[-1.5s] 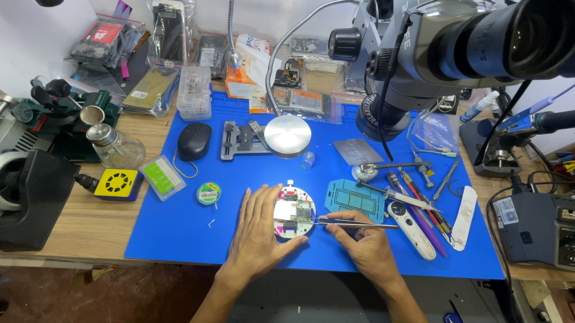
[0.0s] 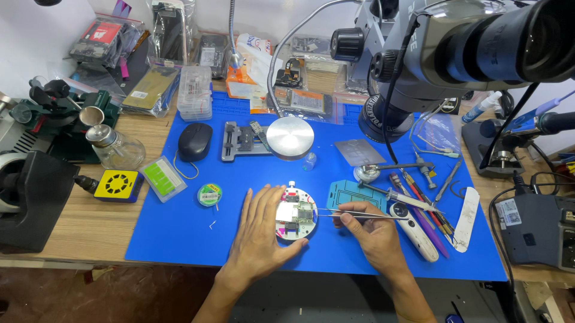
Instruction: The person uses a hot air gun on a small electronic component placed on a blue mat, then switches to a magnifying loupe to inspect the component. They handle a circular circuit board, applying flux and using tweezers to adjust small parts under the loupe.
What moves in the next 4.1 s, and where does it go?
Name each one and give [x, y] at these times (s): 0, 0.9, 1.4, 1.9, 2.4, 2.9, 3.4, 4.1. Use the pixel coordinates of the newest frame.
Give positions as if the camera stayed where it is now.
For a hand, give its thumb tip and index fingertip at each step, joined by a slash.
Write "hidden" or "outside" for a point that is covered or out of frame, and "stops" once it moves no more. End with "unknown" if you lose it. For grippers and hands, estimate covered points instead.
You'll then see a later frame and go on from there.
long metal tweezers: [360, 214] [359, 234] [357, 232] stops
left hand: [307, 241]/[284, 188] [320, 252]/[271, 193] [314, 255]/[282, 188] [314, 255]/[283, 190] stops
right hand: [342, 216]/[338, 209] [336, 233]/[336, 215] stops

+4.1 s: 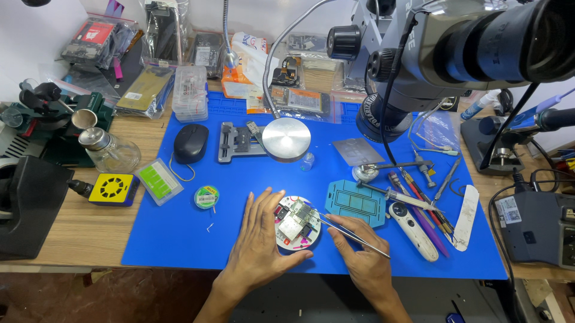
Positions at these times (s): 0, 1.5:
left hand: [312, 255]/[284, 194] [318, 258]/[307, 208]

